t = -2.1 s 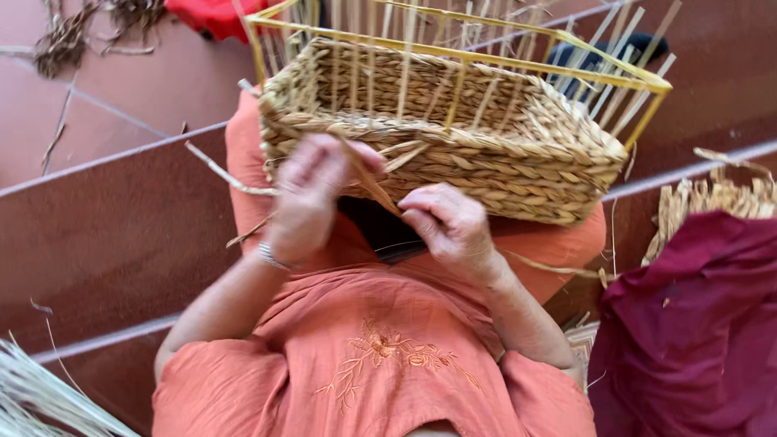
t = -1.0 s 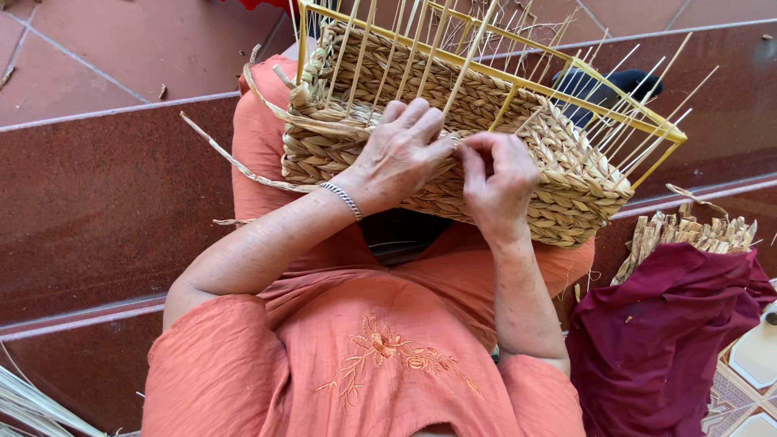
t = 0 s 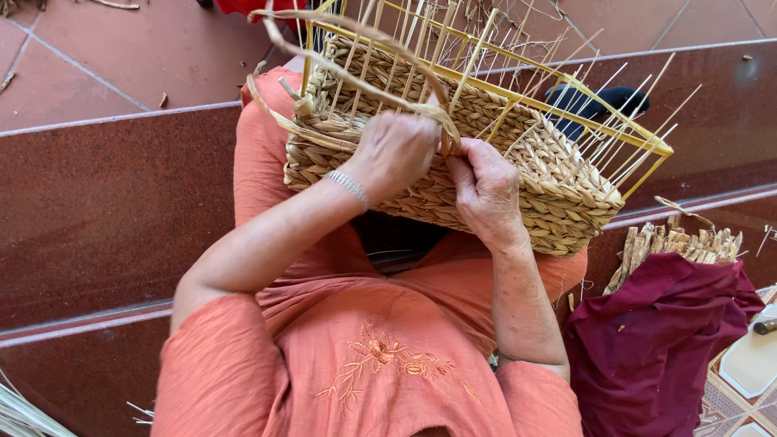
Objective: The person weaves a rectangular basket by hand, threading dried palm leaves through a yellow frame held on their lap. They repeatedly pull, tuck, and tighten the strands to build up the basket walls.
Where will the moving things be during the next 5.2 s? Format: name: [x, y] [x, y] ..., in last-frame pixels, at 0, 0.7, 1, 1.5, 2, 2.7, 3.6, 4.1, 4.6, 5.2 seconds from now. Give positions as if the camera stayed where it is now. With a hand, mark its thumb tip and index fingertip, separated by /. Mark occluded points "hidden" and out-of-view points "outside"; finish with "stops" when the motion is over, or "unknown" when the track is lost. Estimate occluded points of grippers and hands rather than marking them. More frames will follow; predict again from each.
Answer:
woven basket with yellow frame: [459, 140] [459, 143] [459, 143] [460, 143] [457, 134] [455, 135] [461, 177] [385, 158] [375, 155] [376, 151]
maroon cloth: [656, 350] [656, 350] [656, 350] [656, 350] [656, 350] [656, 350] [656, 350] [699, 405] [701, 423] [627, 356]
dried palm leaf strand: [419, 70] [356, 93] [369, 98] [393, 126] [388, 81] [390, 140] hidden hidden hidden hidden
left hand: [433, 131]/[433, 112] [411, 183]/[414, 145] [370, 172]/[374, 158] [377, 111]/[360, 106] [410, 129]/[407, 124] [378, 152]/[380, 125] [255, 214]/[244, 216] [168, 125]/[165, 108] [165, 127]/[154, 104] [182, 125]/[176, 114]
right hand: [453, 156]/[451, 144] [437, 153]/[435, 145] [433, 137]/[448, 124] [427, 159]/[424, 137] [434, 145]/[430, 134] [413, 143]/[413, 136] [395, 157]/[401, 161] [624, 255]/[628, 248] [656, 314]/[654, 320] [632, 303]/[634, 308]

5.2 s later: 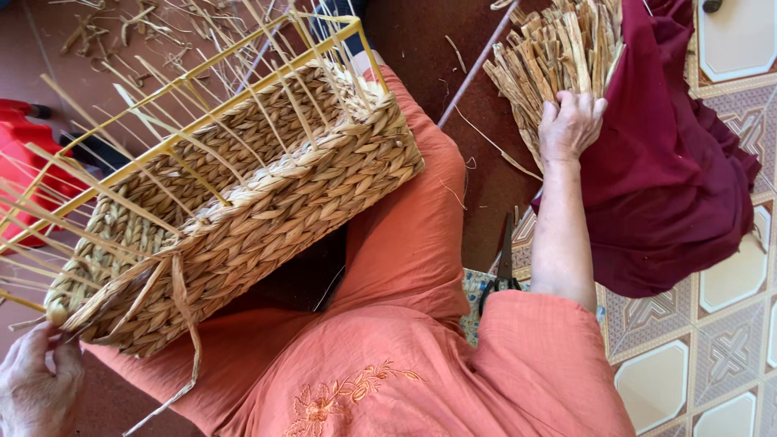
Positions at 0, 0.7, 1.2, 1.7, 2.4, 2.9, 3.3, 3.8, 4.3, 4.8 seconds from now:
woven basket with yellow frame: [237, 194] [185, 177] [196, 158] [167, 165] [137, 178] [190, 153] [138, 178] [155, 171] [138, 185] [177, 158]
dried palm leaf strand: hidden [178, 263] outside [87, 254] [124, 223] [108, 143] [68, 205] [109, 216] [85, 234] [91, 169]
left hand: [68, 332]/[56, 330] [166, 271]/[170, 247] outside [199, 200]/[169, 199] [120, 246]/[96, 231] [186, 150]/[175, 167] [114, 238]/[145, 225] [143, 244]/[89, 232] [121, 244]/[103, 232] [149, 175]/[134, 167]
right hand: [550, 89]/[554, 90] [238, 275]/[233, 263] [190, 170]/[176, 154] [191, 200]/[184, 197] [172, 209]/[136, 196] [165, 185]/[142, 184] [146, 189]/[125, 187] [144, 176]/[122, 147] [163, 222]/[118, 205] [150, 192]/[137, 187]

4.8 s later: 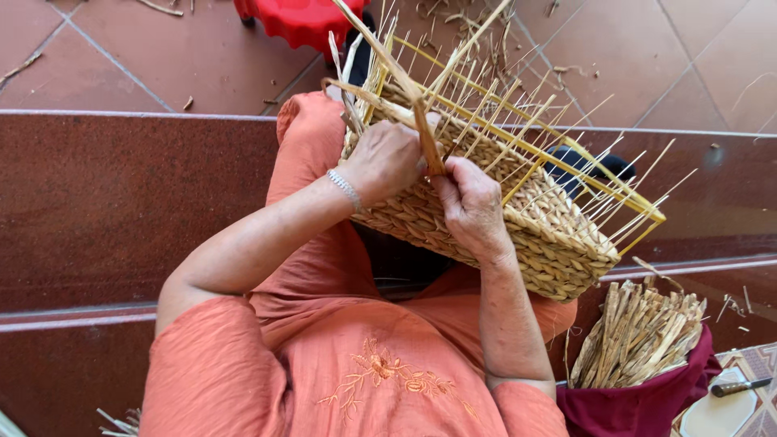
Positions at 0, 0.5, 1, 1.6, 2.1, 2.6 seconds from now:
woven basket with yellow frame: [480, 188] [482, 191] [478, 187] [476, 189] [480, 187] [492, 199]
dried palm leaf strand: [419, 121] [380, 124] [399, 168] [382, 153] [430, 115] [400, 145]
left hand: [424, 153]/[423, 140] [399, 174]/[407, 194] [373, 172]/[373, 157] [370, 189]/[375, 171] [404, 169]/[410, 156] [362, 155]/[382, 174]
right hand: [436, 177]/[437, 167] [423, 162]/[426, 145] [423, 154]/[426, 155] [421, 153]/[416, 146] [423, 160]/[423, 152] [418, 175]/[420, 164]

